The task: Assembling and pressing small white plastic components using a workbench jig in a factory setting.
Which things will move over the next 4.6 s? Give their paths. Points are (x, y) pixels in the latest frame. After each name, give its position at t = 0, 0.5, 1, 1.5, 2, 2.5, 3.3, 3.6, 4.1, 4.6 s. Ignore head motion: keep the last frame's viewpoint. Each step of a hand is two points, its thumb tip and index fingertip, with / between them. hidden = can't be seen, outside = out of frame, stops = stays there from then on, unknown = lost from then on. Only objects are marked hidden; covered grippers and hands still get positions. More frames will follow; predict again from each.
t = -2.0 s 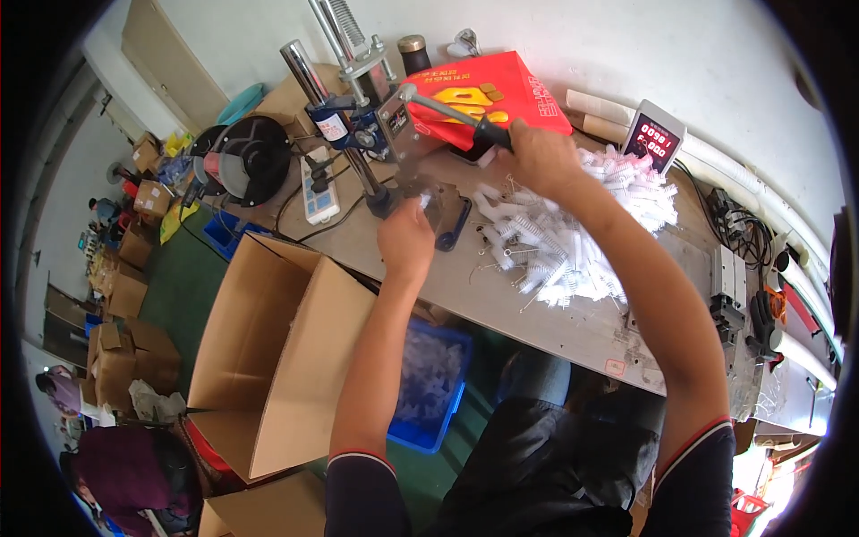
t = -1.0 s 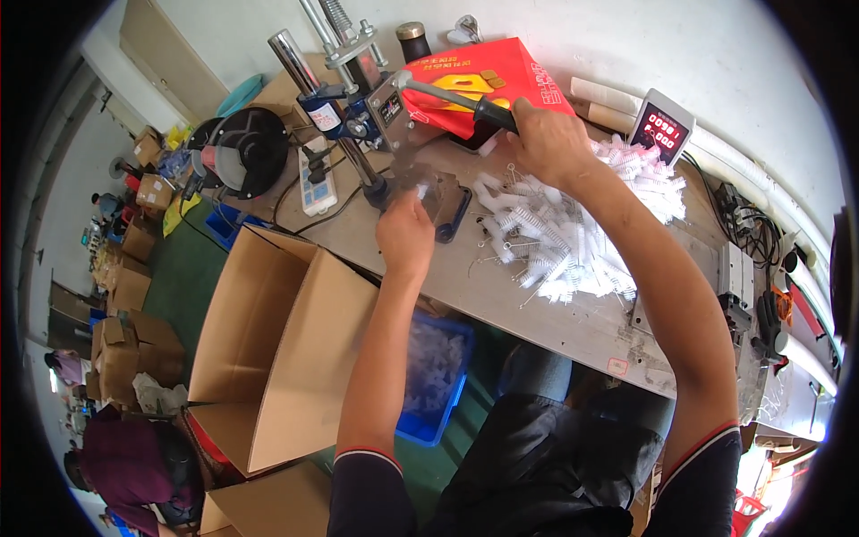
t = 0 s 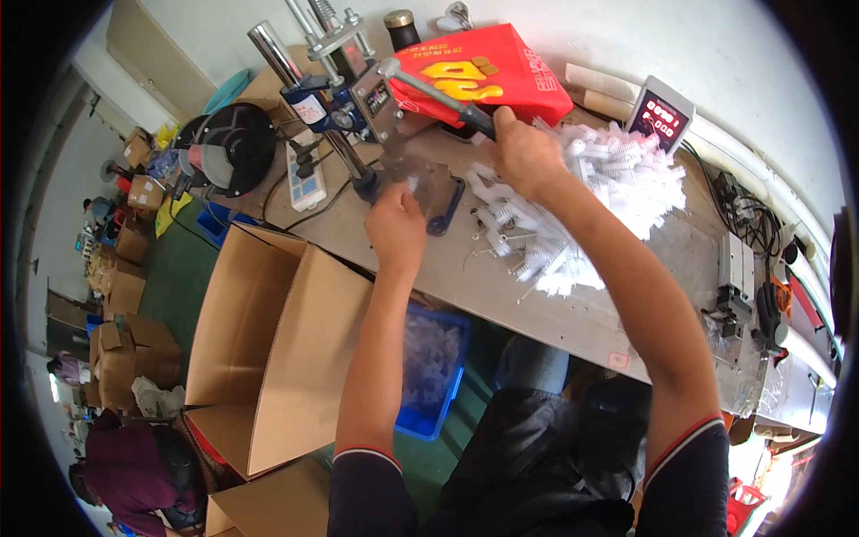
press lever with black grip: (464, 113) (460, 118) outside stops
small white bristle brush: (411, 184) (407, 187) (254, 285) hidden hidden hidden hidden hidden hidden hidden
small white bristle brush: hidden hidden hidden hidden hidden hidden (666, 349) (705, 345) (715, 324) (714, 326)
left hand: (407, 195)/(407, 186) (403, 197)/(406, 188) (253, 290)/(242, 283) (446, 312)/(436, 294) (571, 260)/(555, 210) (561, 250)/(539, 205) (677, 334)/(675, 327) (705, 326)/(702, 316) (691, 298)/(695, 290) (694, 301)/(698, 296)
right hand: (494, 147)/(509, 135) (486, 147)/(497, 133) (575, 91)/(581, 34) (626, 309)/(633, 306) (621, 289)/(623, 289) (637, 319)/(638, 320) (662, 368)/(660, 367) (700, 367)/(695, 369) (712, 343)/(708, 345) (712, 345)/(708, 348)

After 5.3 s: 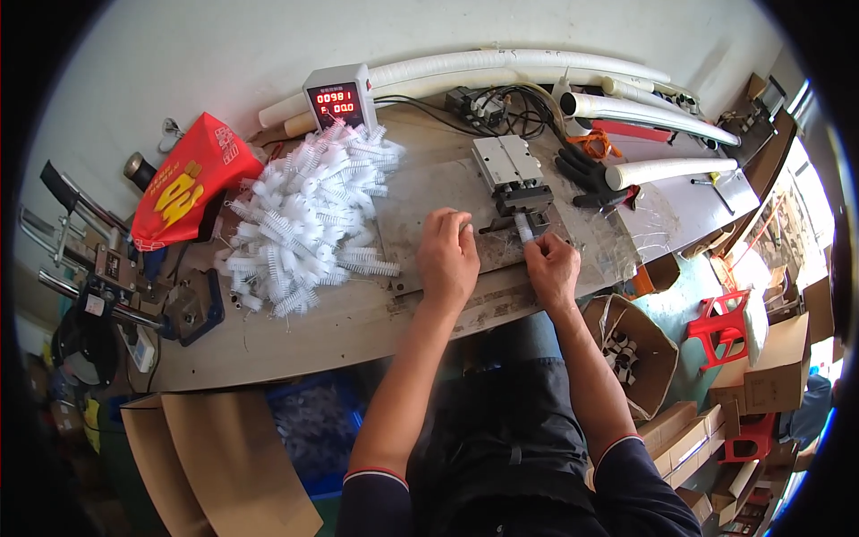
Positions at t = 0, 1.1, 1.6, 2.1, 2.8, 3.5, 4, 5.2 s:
small white bristle brush: (523, 228) (513, 221) (508, 231) (514, 230) (506, 243) (422, 258) (431, 226) (464, 227)
left hand: (468, 228)/(468, 219) (486, 227)/(482, 225) (471, 239)/(474, 231) (482, 243)/(488, 236) (488, 251)/(494, 244) (405, 269)/(414, 248) (423, 238)/(421, 223) (469, 223)/(467, 215)
right hand: (532, 244)/(533, 249) (523, 237)/(525, 243) (528, 238)/(525, 232) (526, 231)/(520, 239) (515, 242)/(512, 243) (514, 235)/(511, 244) (538, 230)/(536, 234) (531, 246)/(533, 248)

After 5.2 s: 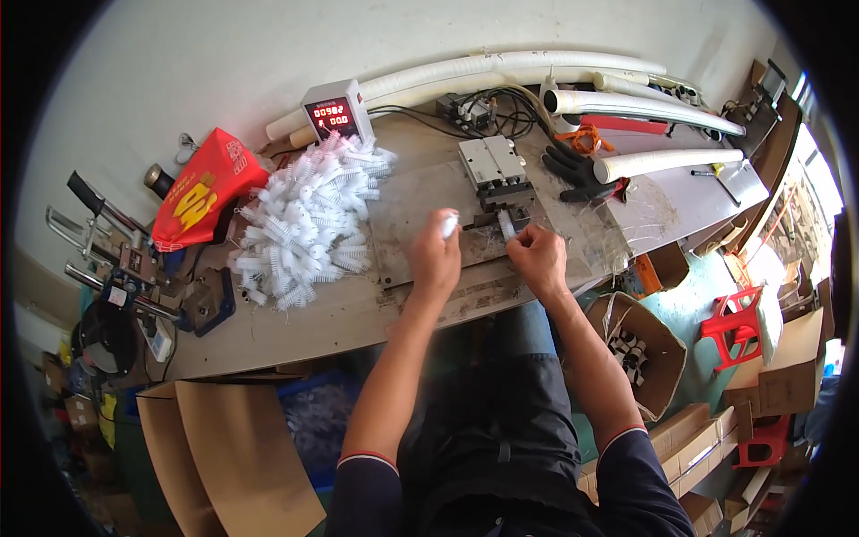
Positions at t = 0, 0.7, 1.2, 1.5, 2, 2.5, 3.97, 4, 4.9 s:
small white bristle brush: (448, 226) (444, 223) (446, 221) (449, 219) (468, 230) (465, 230) (471, 268) (461, 271) (403, 288)
small white bristle brush: (506, 224) (509, 221) (510, 221) (512, 220) (503, 225) (493, 216) (478, 237) (465, 238) (407, 280)
left hand: (453, 221)/(451, 214) (447, 218)/(443, 211) (447, 219)/(441, 212) (448, 218)/(444, 208) (466, 234)/(466, 222) (459, 240)/(462, 222) (461, 262)/(470, 245) (456, 266)/(462, 247) (383, 286)/(398, 269)
right hand: (516, 242)/(519, 244) (515, 238)/(521, 242) (519, 236)/(522, 242) (516, 230)/(522, 238) (508, 242)/(515, 249) (505, 240)/(512, 245) (512, 242)/(507, 235) (516, 240)/(511, 233) (502, 249)/(501, 245)

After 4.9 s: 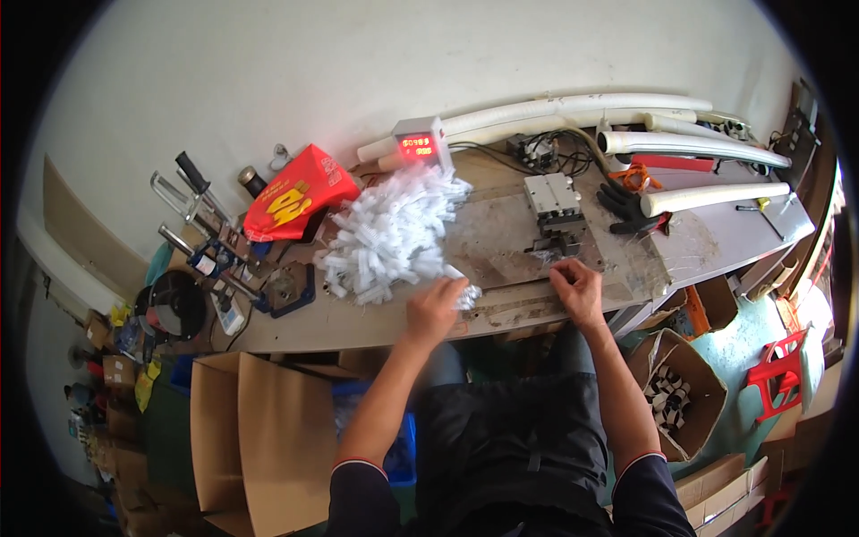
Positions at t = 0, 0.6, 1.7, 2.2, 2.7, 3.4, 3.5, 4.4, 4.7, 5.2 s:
small white bristle brush: (467, 298) (544, 307) (498, 255) (496, 253) (509, 257) (527, 258) (519, 259) (502, 257) (513, 273) (512, 277)
small white bristle brush: (471, 291) (549, 302) (503, 247) (501, 246) (514, 250) (534, 253) (526, 255) (507, 253) (518, 269) (516, 271)
small white bristle brush: (452, 274) (544, 259) (560, 251) (560, 249) (562, 251) (551, 241) (547, 243) (542, 260) (546, 263) (533, 268)
left hand: (450, 295)/(464, 280) (535, 293)/(551, 281) (492, 251)/(496, 241) (491, 251)/(494, 242) (503, 255)/(507, 243) (520, 264)/(527, 250) (515, 262)/(522, 250) (512, 267)/(518, 268) (521, 274)/(520, 271) (526, 280)/(523, 278)

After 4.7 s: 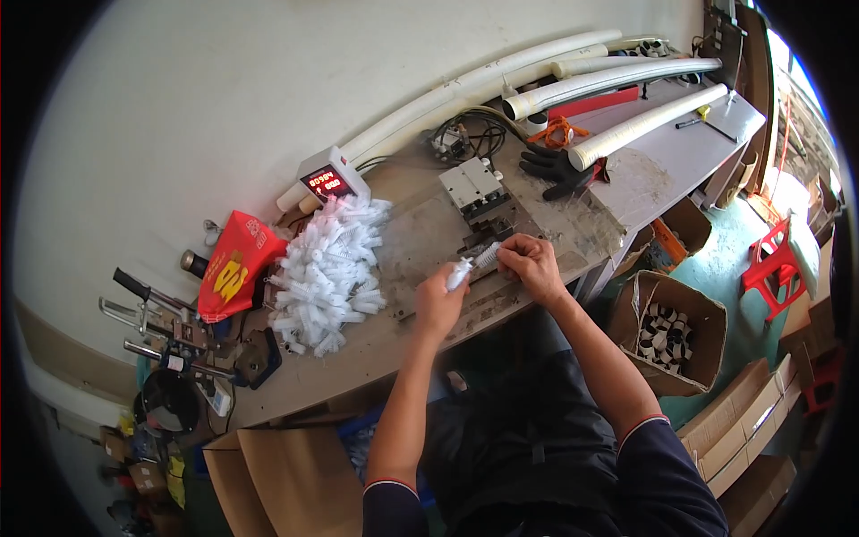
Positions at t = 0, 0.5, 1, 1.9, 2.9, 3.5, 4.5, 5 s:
press lever with black grip: (141, 290) (141, 290) (141, 290) hidden (210, 277) (229, 288) (235, 288) (138, 290)
small white bristle brush: (458, 275) (457, 281) (260, 410) (247, 356) (249, 360) (242, 364) (245, 364) (245, 413)
small white bristle brush: (462, 270) (459, 274) (256, 407) (245, 353) (246, 357) (240, 361) (243, 361) (243, 409)
small white bristle brush: (487, 255) (476, 265) (267, 392) (252, 347) (254, 352) (251, 355) (253, 351) (246, 398)
left hand: (465, 274)/(465, 270) (471, 279)/(469, 277) (269, 400)/(273, 402) (255, 353)/(259, 349) (255, 354)/(258, 352) (251, 357)/(252, 355) (255, 358)/(255, 352) (248, 408)/(244, 403)
right hand: (499, 252)/(497, 255) (492, 261)/(492, 263) (489, 249)/(491, 254) (132, 272)/(135, 256) (219, 272)/(225, 249) (243, 293)/(253, 277) (259, 293)/(261, 280) (307, 251)/(304, 239)

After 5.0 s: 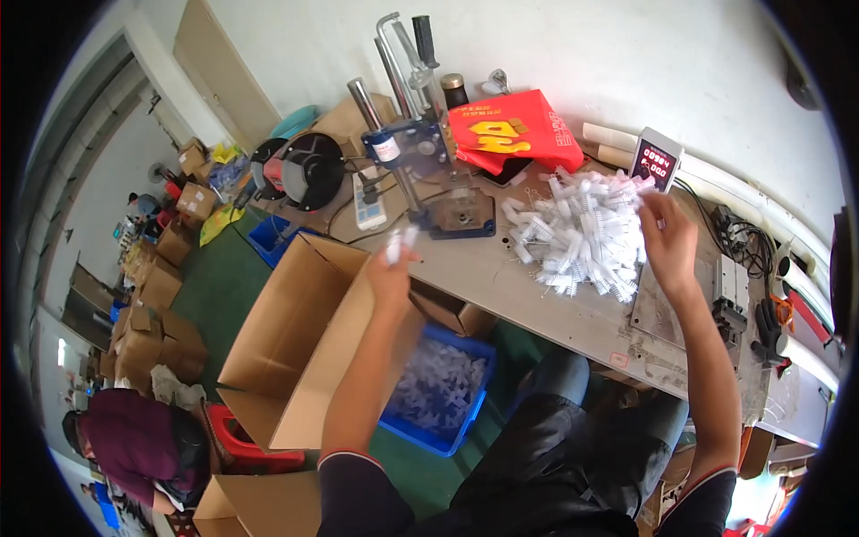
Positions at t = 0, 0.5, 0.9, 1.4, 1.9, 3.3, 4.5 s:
small white bristle brush: hidden hidden hidden hidden (525, 220) (539, 235) (682, 351)
left hand: (403, 248)/(400, 240) (324, 288)/(314, 275) (549, 277)/(537, 244) (584, 246)/(555, 219) (516, 208)/(507, 200) (544, 240)/(542, 240) (690, 334)/(687, 339)
right hand: (644, 208)/(646, 195) (654, 312)/(658, 308) (627, 304)/(635, 303) (637, 295)/(640, 295) (637, 300)/(639, 300) (636, 300)/(637, 300) (682, 368)/(683, 367)

